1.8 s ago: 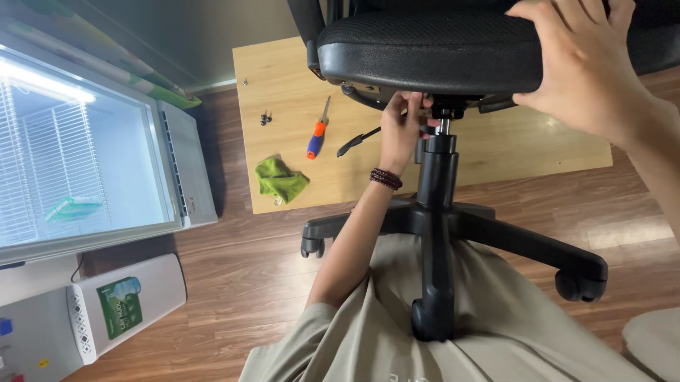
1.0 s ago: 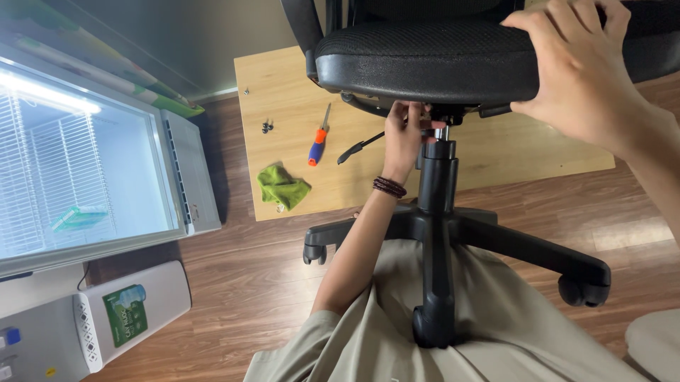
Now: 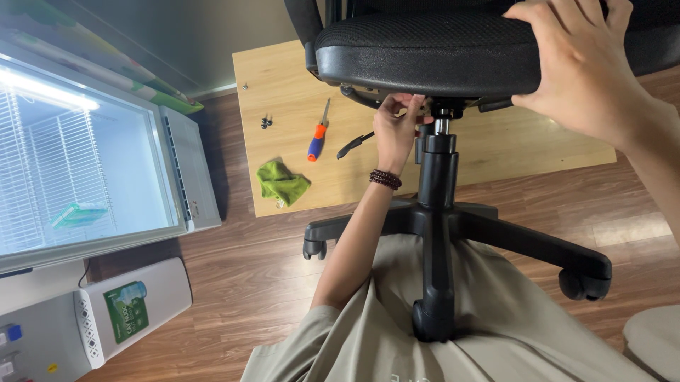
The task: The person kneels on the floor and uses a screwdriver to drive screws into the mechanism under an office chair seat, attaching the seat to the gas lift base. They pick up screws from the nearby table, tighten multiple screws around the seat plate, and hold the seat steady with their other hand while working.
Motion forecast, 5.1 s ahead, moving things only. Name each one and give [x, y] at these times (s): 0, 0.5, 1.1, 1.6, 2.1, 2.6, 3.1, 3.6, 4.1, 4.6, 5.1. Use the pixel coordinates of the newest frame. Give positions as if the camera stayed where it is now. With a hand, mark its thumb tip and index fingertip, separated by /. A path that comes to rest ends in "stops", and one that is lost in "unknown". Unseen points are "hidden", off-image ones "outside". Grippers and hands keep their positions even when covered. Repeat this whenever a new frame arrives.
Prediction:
orange and blue screwdriver: [320, 132] [320, 132] [297, 134] [398, 158] [406, 156] [407, 157] [406, 157] [406, 155] [403, 153] stops
left hand: [421, 95]/[418, 98] [315, 143]/[296, 137] [303, 146]/[300, 148] [389, 185]/[385, 170] [399, 181]/[395, 163] [397, 181]/[390, 153] [398, 183]/[392, 152] [399, 181]/[389, 149] [398, 179]/[383, 144] [397, 175]/[394, 154] [399, 171]/[402, 160]

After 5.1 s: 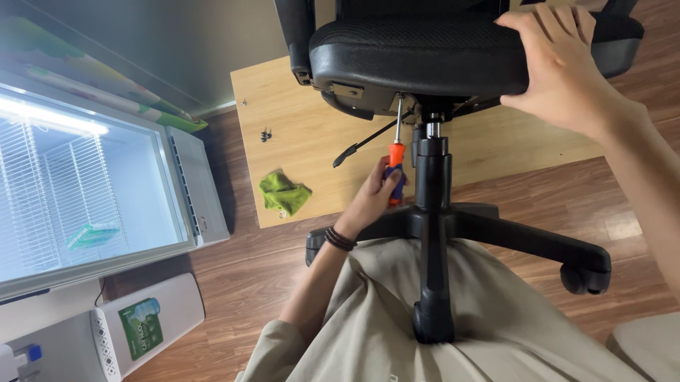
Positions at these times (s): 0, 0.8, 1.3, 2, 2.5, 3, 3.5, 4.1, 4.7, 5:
orange and blue screwdriver: [397, 152] [402, 155] [399, 155] [401, 152] [396, 152] [347, 123] [441, 63] [425, 70] [465, 52] [488, 49]
black office chair: [437, 87] [433, 91] [434, 91] [435, 90] [436, 89] [439, 89] [443, 91] [442, 88] [450, 83] [454, 86]
left hand: [397, 173]/[399, 163] [412, 175]/[402, 160] [389, 166]/[403, 167] [396, 162]/[410, 164] [408, 157]/[403, 156] [384, 140]/[348, 122] [413, 98]/[435, 35] [406, 98]/[420, 46] [432, 95]/[460, 23] [432, 99]/[474, 20]
right hand: [504, 94]/[502, 22] [499, 95]/[491, 27] [493, 95]/[486, 28] [495, 95]/[487, 26] [495, 96]/[487, 26] [495, 97]/[490, 25] [497, 96]/[494, 20] [440, 72]/[476, 0] [500, 45]/[477, 39] [530, 34]/[499, 33]

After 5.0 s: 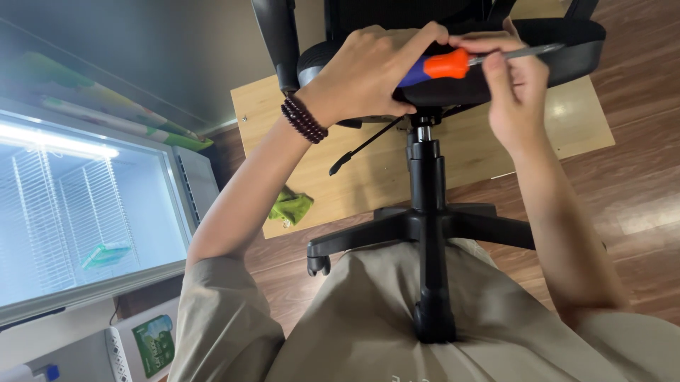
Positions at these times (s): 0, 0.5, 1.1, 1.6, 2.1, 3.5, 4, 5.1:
orange and blue screwdriver: [455, 65] [569, 136] [441, 172] [482, 153] [555, 94] [482, 153] [399, 158] [391, 155]
black office chair: [428, 99] [435, 101] [438, 84] [437, 83] [435, 86] [454, 90] stops
left hand: [410, 111]/[441, 37] [433, 114]/[437, 19] [428, 95]/[474, 3] [430, 96]/[462, 5] [445, 73]/[438, 15] [437, 117]/[500, 10] [438, 111]/[496, 4] [435, 103]/outside
right hand: [491, 51]/[465, 49] [584, 107]/[567, 127] [426, 167]/[425, 147] [458, 143]/[457, 145] [584, 58]/[549, 74] [471, 159]/[468, 145] [395, 166]/[392, 168] [391, 155]/[389, 158]

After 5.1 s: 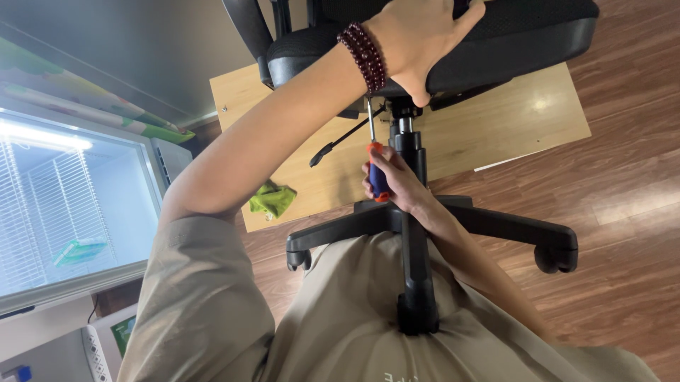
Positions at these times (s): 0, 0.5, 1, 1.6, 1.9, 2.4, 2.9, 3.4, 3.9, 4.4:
black office chair: [433, 80] [434, 79] [433, 79] [439, 80] [444, 83] [430, 73] [411, 81] [396, 85] [389, 88] [388, 90]
left hand: [416, 97]/outside [418, 94]/outside [419, 94]/outside [422, 93]/outside [426, 95]/outside [438, 105]/[438, 2] [332, 88]/[331, 20] [338, 95]/[326, 44] [333, 98]/[321, 48] [331, 99]/[320, 48]
right hand: [374, 150]/[373, 153] [375, 150]/[387, 152] [371, 152]/[380, 154] [387, 136]/[361, 148] [380, 139]/[369, 154] [385, 135]/[365, 150] [370, 144]/[369, 153] [372, 146]/[363, 156] [364, 151]/[369, 163] [368, 152]/[373, 170]

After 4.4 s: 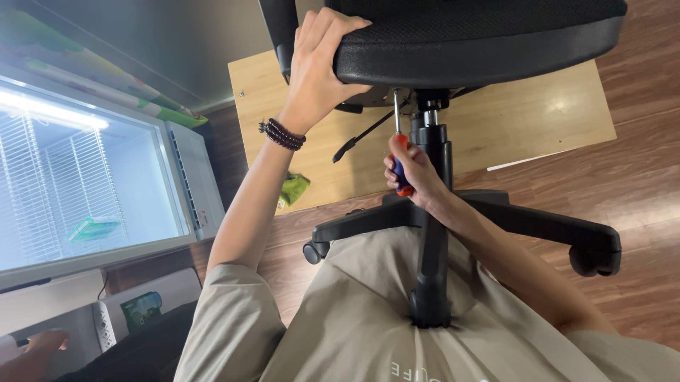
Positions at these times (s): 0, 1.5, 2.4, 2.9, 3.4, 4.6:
black office chair: [431, 74] [441, 69] [452, 70] stops
left hand: [368, 83]/[364, 26] [371, 81]/[369, 23] [382, 79]/[371, 22] stops
right hand: [395, 142]/[398, 162] [408, 136]/[383, 143] [397, 139]/[394, 148] [412, 134]/[385, 153] [405, 138]/[390, 152] [405, 137]/[385, 141]

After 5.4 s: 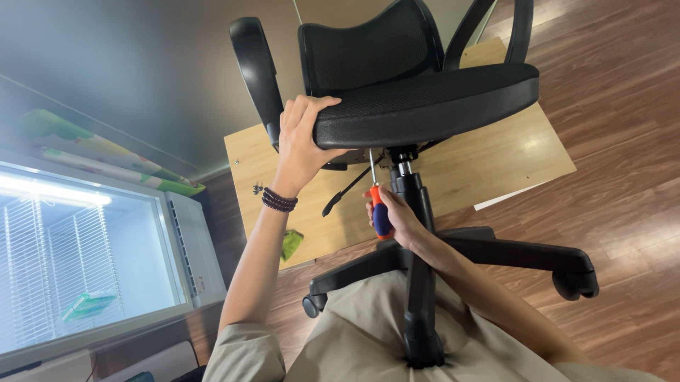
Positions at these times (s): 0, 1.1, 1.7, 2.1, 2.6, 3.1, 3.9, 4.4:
right hand: [382, 186]/[365, 198] [388, 181]/[369, 199] [386, 185]/[367, 196] [395, 181]/[374, 201] [380, 187]/[366, 198] [386, 185]/[373, 195] [386, 185]/[380, 195] [377, 190]/[375, 196]

